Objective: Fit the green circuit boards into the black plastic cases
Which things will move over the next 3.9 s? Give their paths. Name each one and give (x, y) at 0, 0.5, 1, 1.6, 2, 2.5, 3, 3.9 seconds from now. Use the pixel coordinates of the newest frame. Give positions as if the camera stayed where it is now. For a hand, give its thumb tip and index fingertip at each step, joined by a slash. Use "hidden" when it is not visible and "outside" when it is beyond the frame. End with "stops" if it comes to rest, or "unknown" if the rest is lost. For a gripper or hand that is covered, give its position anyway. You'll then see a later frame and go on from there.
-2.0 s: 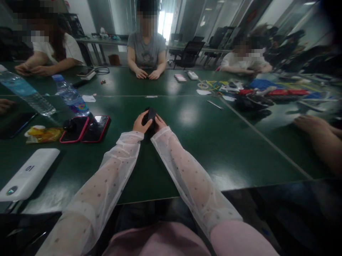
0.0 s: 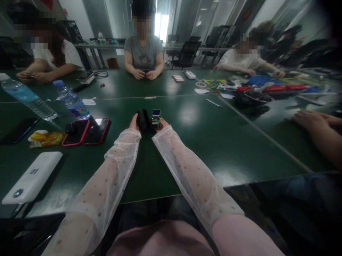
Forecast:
black plastic case: hidden (146, 122) (142, 122) (138, 122) (140, 122) (148, 120) (148, 120) (136, 117)
green circuit board assembly: (156, 119) (153, 120) (147, 119) (140, 118) (143, 118) hidden hidden (156, 120)
right hand: (158, 117)/(157, 115) (151, 118)/(155, 113) (150, 115)/(149, 112) (159, 117)/(154, 117) (158, 117)/(154, 117) (155, 118)/(153, 116) (153, 118)/(153, 116) (157, 119)/(156, 116)

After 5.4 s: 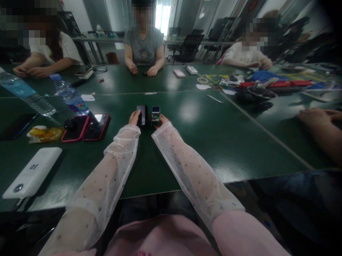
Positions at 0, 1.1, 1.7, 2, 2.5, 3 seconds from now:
black plastic case: (142, 116) hidden (137, 117) (135, 115) (139, 118) (148, 116)
green circuit board assembly: (156, 116) (152, 116) (138, 111) (136, 109) (140, 113) hidden
right hand: (158, 115)/(157, 112) (151, 115)/(156, 109) (150, 112)/(150, 109) (151, 111)/(150, 111) (152, 111)/(151, 112) (154, 111)/(153, 112)

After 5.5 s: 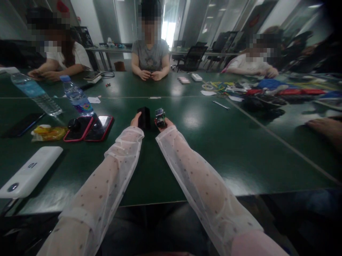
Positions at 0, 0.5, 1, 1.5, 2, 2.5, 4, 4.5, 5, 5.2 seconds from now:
green circuit board assembly: (160, 118) (156, 118) (157, 117) (157, 117) (155, 116) (141, 114) hidden (157, 126) (158, 118) (158, 117)
right hand: (164, 118)/(162, 115) (157, 117)/(162, 112) (157, 117)/(162, 111) (157, 118)/(162, 112) (152, 119)/(156, 112) (164, 115)/(160, 116) unknown

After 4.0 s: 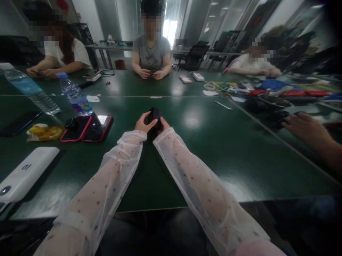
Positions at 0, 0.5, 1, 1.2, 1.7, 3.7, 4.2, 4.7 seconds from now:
black plastic case: (153, 118) (153, 116) (143, 116) (141, 116) (140, 116) hidden (144, 120) (150, 118)
green circuit board assembly: hidden (158, 127) (159, 118) (159, 118) (160, 117) hidden (146, 116) hidden
left hand: (156, 120)/(152, 112) (154, 118)/(151, 111) (138, 109)/(144, 112) (133, 108)/(141, 114) (133, 109)/(142, 114) unknown

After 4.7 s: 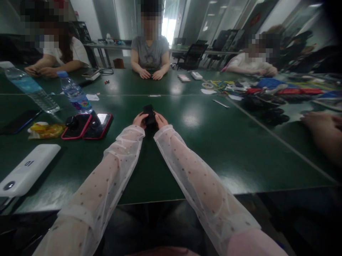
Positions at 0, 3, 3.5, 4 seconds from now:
black plastic case: (149, 115) (143, 117) (147, 117) (138, 115)
green circuit board assembly: hidden (154, 116) (156, 116) (140, 111)
left hand: (149, 114)/(146, 111) (136, 109)/(142, 110) (145, 110)/(144, 112) (133, 110)/(141, 111)
right hand: (154, 113)/(152, 112) (158, 115)/(158, 115) (154, 114)/(158, 114) (146, 118)/(147, 113)

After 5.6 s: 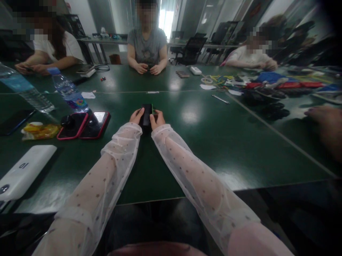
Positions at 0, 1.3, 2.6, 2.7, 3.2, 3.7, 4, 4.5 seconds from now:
black plastic case: (146, 117) (144, 114) (140, 113) (141, 112) (143, 113) (143, 113) (144, 112) hidden
green circuit board assembly: (152, 112) (149, 113) (155, 113) (156, 112) (159, 111) (154, 110) (152, 110) (146, 107)
left hand: (144, 107)/(144, 109) (140, 108)/(144, 108) (139, 110)/(138, 104) (138, 108)/(142, 107) (138, 107)/(145, 110) unknown
right hand: (149, 113)/(153, 110) (153, 110)/(152, 109) (158, 112)/(159, 110) (159, 112)/(159, 110) (162, 111)/(162, 109) (157, 112)/(158, 107) (154, 112)/(157, 106) (148, 113)/(148, 108)

